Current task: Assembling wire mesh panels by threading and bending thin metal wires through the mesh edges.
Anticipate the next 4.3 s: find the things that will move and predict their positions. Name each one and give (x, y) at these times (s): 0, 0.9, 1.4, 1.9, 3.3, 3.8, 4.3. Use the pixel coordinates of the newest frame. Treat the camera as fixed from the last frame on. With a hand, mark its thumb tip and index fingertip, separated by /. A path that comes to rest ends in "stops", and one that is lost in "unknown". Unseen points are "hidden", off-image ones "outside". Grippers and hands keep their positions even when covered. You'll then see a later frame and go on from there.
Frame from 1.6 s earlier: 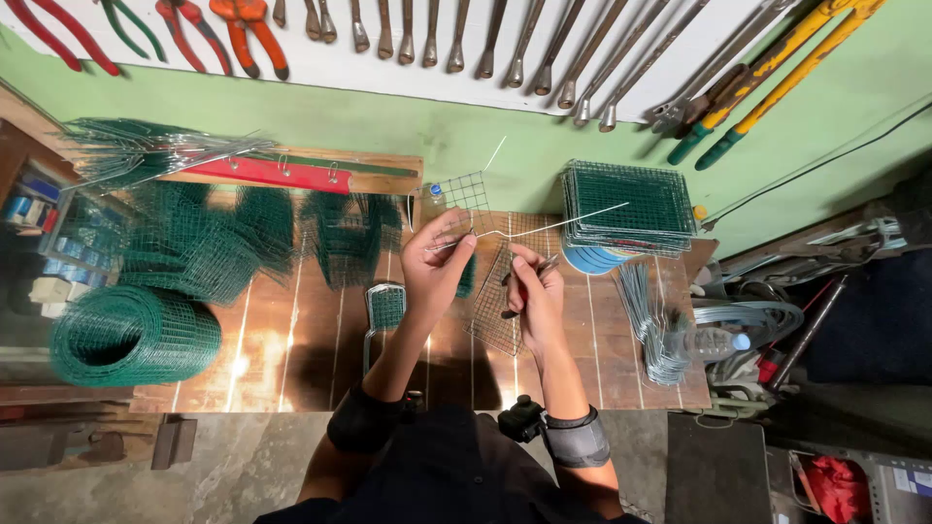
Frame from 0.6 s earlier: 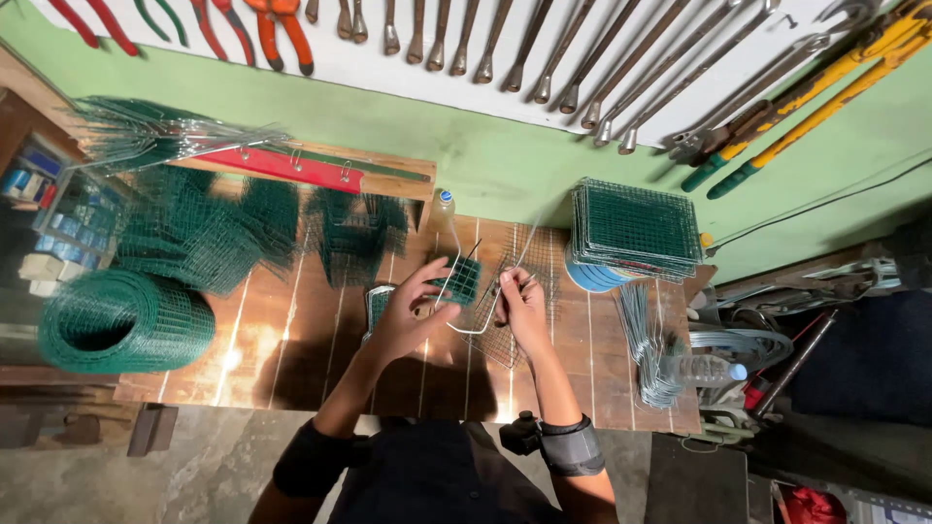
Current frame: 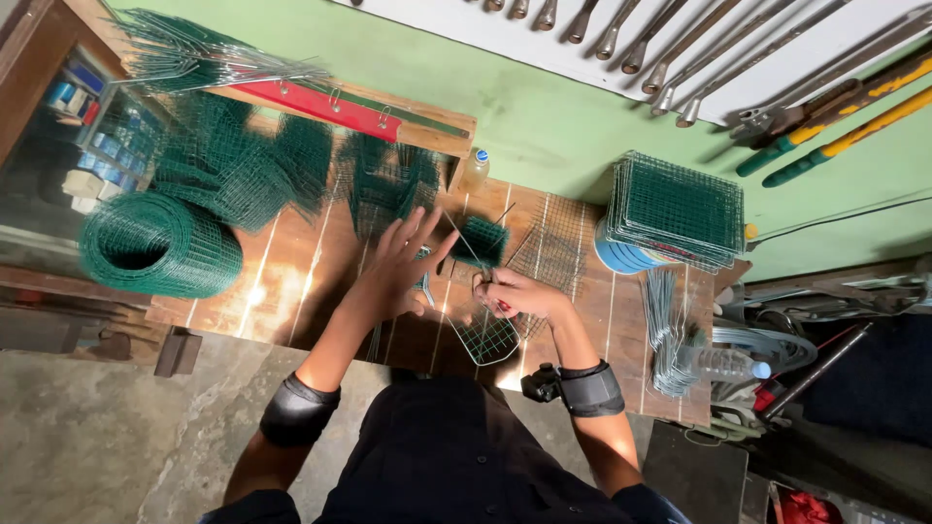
bent wire frame with green mesh: (484, 329) (470, 262) (372, 249) (351, 238) (174, 324) stops
small red-handled pliers: (497, 295) (518, 261) (472, 253) (428, 233) (427, 346) (493, 260) (568, 255)
left hand: (420, 311)/(457, 235) (420, 278)/(432, 249) (365, 296)/(373, 282) (354, 298)/(356, 294) (318, 363)/(310, 347) (346, 284)/(341, 265) (456, 267)/(457, 245)
right hand: (482, 294)/(484, 299) (500, 255)/(507, 256) (446, 247)/(464, 250) (404, 250)/(412, 238) (417, 353)/(425, 349) (479, 277)/(479, 268) (547, 256)/(564, 245)

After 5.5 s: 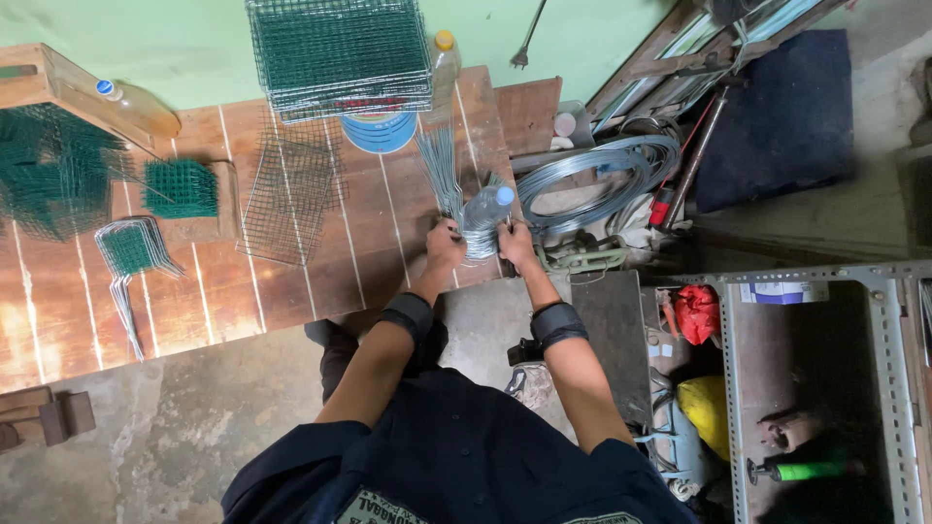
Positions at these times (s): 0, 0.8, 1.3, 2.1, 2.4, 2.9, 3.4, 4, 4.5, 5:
bent silver wire frame: hidden (455, 240) (485, 260) (496, 171) (490, 177) (460, 180) (456, 183) (443, 178) (448, 185) (490, 195)
small green mesh square: hidden hidden hidden hidden hidden (489, 215) (497, 203) (533, 202) (545, 217) (501, 210)
small red-handled pliers: (507, 250) (496, 248) (507, 301) (513, 204) (518, 206) (521, 221) (537, 207) (551, 201) (563, 220) (549, 205)
left hand: (464, 240)/(456, 226) (451, 239)/(450, 227) (455, 274)/(462, 258) (453, 181)/(462, 155) (449, 180)/(456, 156) (424, 193)/(430, 169) (418, 196)/(423, 172) (409, 195)/(415, 172) (415, 192)/(419, 168) (445, 197)/(451, 171)
right hand: (499, 224)/(499, 231) (478, 228)/(477, 233) (491, 286)/(494, 293) (501, 190)/(499, 192) (512, 193)/(499, 206) (493, 248)/(520, 195) (504, 227)/(533, 183) (530, 191)/(535, 185) (568, 201)/(575, 198) (530, 202)/(552, 172)

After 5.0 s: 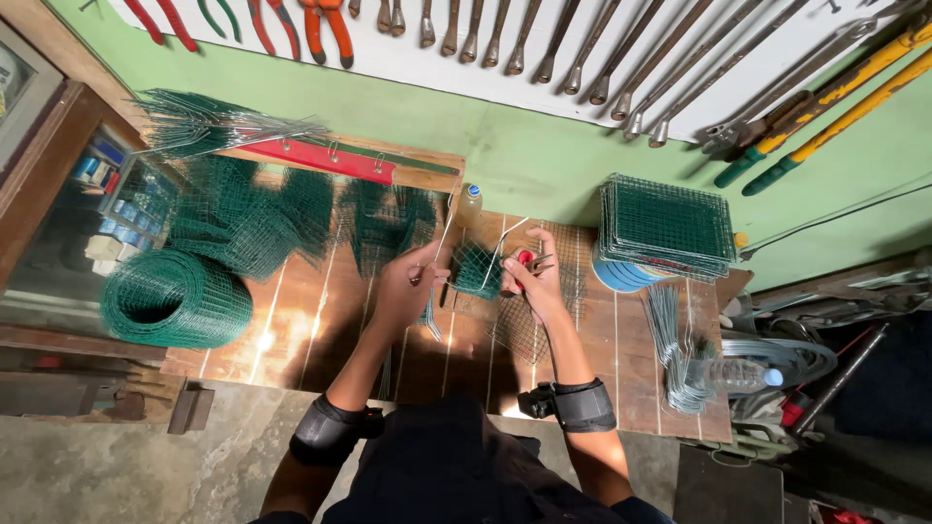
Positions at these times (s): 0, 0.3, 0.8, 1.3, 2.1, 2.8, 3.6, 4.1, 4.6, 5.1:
bent silver wire frame: (472, 259) (482, 265) (485, 266) (477, 267) (483, 261) (511, 260) (521, 259) (528, 261) stops
small green mesh square: (482, 271) (480, 270) (479, 273) (472, 273) (478, 269) (500, 269) (511, 271) (516, 274) stops
small red-handled pliers: (524, 263) (529, 260) (533, 266) (531, 265) (542, 276) (573, 279) (583, 275) (576, 288) stops
left hand: (432, 264)/(437, 241) (445, 268)/(452, 245) (446, 261)/(460, 243) (490, 291)/(449, 229) (487, 287)/(482, 240) (512, 284)/(502, 238) (530, 290)/(520, 244) (537, 288)/(531, 249) (543, 293)/(532, 250) (538, 292)/(523, 244)
right hand: (507, 263)/(523, 235) (508, 258)/(512, 244) (509, 266)/(513, 255) (507, 262)/(515, 252) (528, 260)/(523, 264) (551, 266)/(543, 260) (562, 262)/(561, 263) (565, 262)/(563, 267) (568, 266)/(571, 272) (569, 265)/(567, 265)

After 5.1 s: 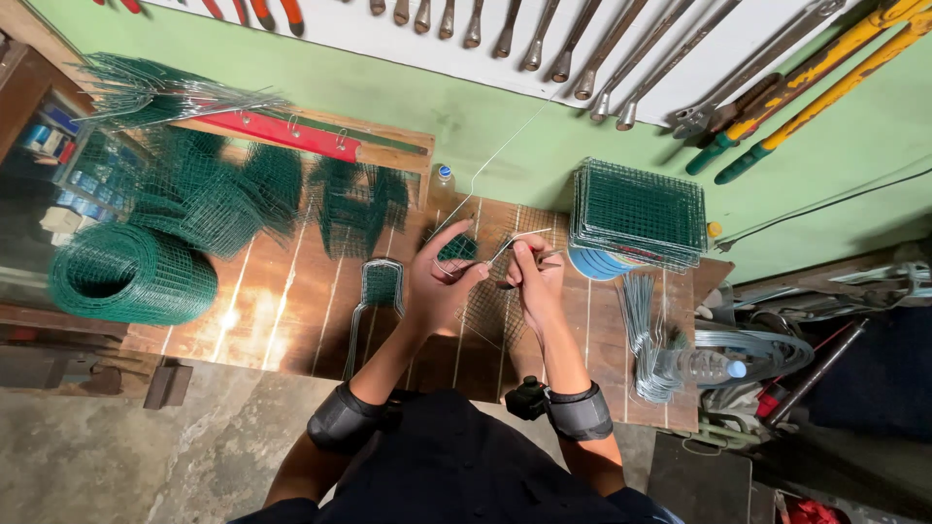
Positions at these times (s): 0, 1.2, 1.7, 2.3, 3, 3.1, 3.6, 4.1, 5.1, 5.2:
bent silver wire frame: (475, 240) (475, 239) (470, 240) (463, 238) (457, 242) (455, 240) (447, 239) stops
small green mesh square: (465, 253) (464, 252) (459, 253) (452, 251) (446, 251) (444, 250) (436, 249) stops
small red-handled pliers: (527, 268) (524, 265) (522, 262) (520, 256) (505, 262) (502, 262) (499, 275) stops
left hand: (482, 271)/(468, 222) (486, 270)/(475, 229) (482, 272)/(466, 226) (477, 275)/(458, 233) (465, 273)/(455, 238) (464, 275)/(455, 236) (455, 270)/(445, 218) stops
right hand: (518, 244)/(516, 244) (512, 241)/(518, 244) (510, 238)/(508, 238) (505, 239)/(501, 236) (490, 239)/(495, 249) (489, 239)/(494, 250) (491, 244)/(490, 249) (493, 248)/(495, 248) (486, 243)/(485, 246) (486, 244)/(487, 249)

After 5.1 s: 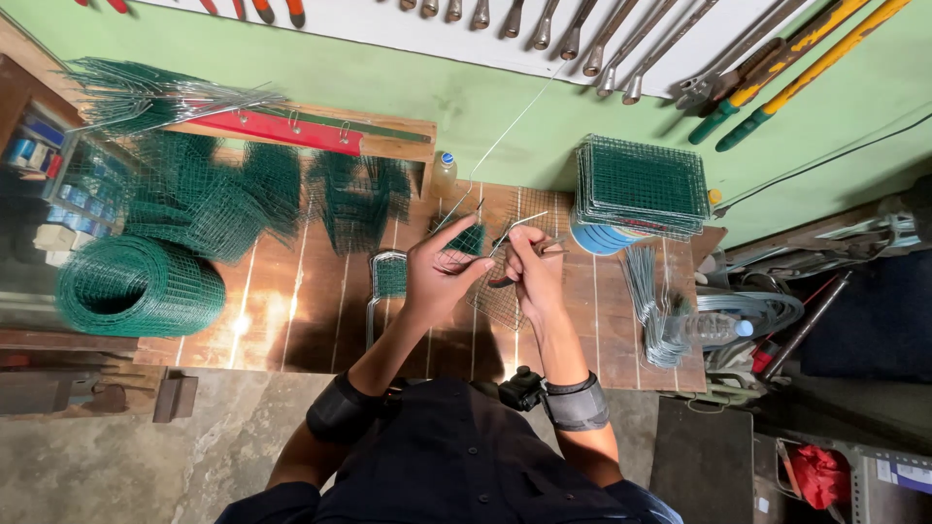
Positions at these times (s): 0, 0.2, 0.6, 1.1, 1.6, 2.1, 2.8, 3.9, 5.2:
small red-handled pliers: (527, 262) (527, 262) (526, 263) (526, 264) (525, 261) (524, 259) (510, 245) (501, 242) (517, 252)
left hand: (488, 262)/(473, 215) (490, 265)/(477, 218) (489, 266)/(476, 221) (489, 269)/(478, 223) (489, 271)/(478, 225) (487, 274)/(475, 226) (465, 257)/(453, 213) (463, 266)/(456, 221) (457, 280)/(466, 233)
right hand: (514, 232)/(512, 236) (514, 233)/(515, 238) (516, 237)/(516, 242) (516, 237)/(516, 242) (517, 234)/(518, 235) (513, 234)/(511, 231) (509, 252)/(498, 246) (498, 250)/(492, 239) (505, 262)/(503, 247)

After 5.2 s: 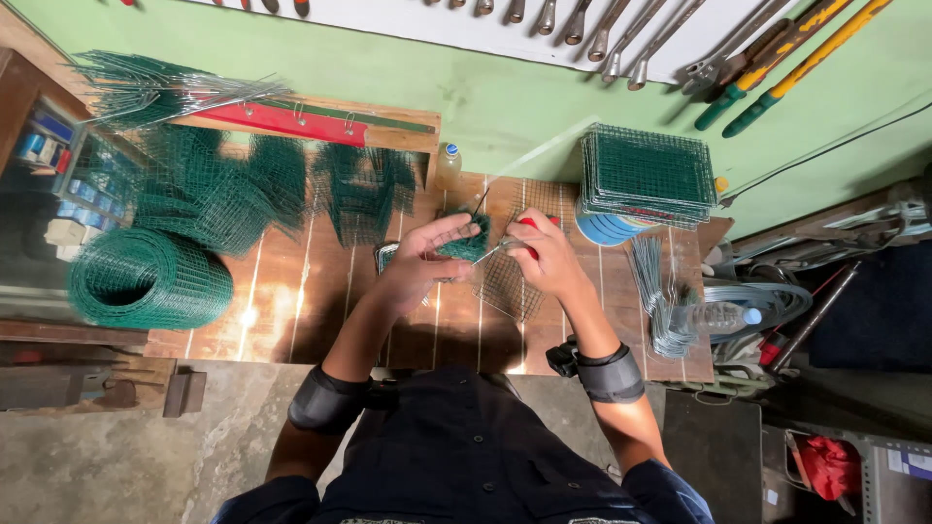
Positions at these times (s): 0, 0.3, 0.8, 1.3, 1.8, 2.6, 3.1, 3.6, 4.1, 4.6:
small red-handled pliers: (523, 242) (512, 233) (498, 233) (497, 229) (501, 236) (506, 244) (507, 242) (508, 247) (511, 258) (521, 260)
left hand: (463, 270)/(472, 222) (463, 247)/(457, 211) (465, 243)/(463, 226) (465, 241)/(467, 227) (467, 252)/(460, 213) (469, 260)/(464, 221) (470, 261)/(461, 220) (464, 265)/(457, 216) (461, 275)/(467, 223) (464, 276)/(474, 228)
right hand: (511, 252)/(509, 236) (508, 240)/(502, 232) (500, 237)/(485, 240) (500, 233)/(485, 240) (503, 237)/(491, 247) (505, 249)/(500, 235) (506, 249)/(501, 236) (506, 252)/(500, 242) (505, 264)/(501, 250) (506, 262)/(504, 244)

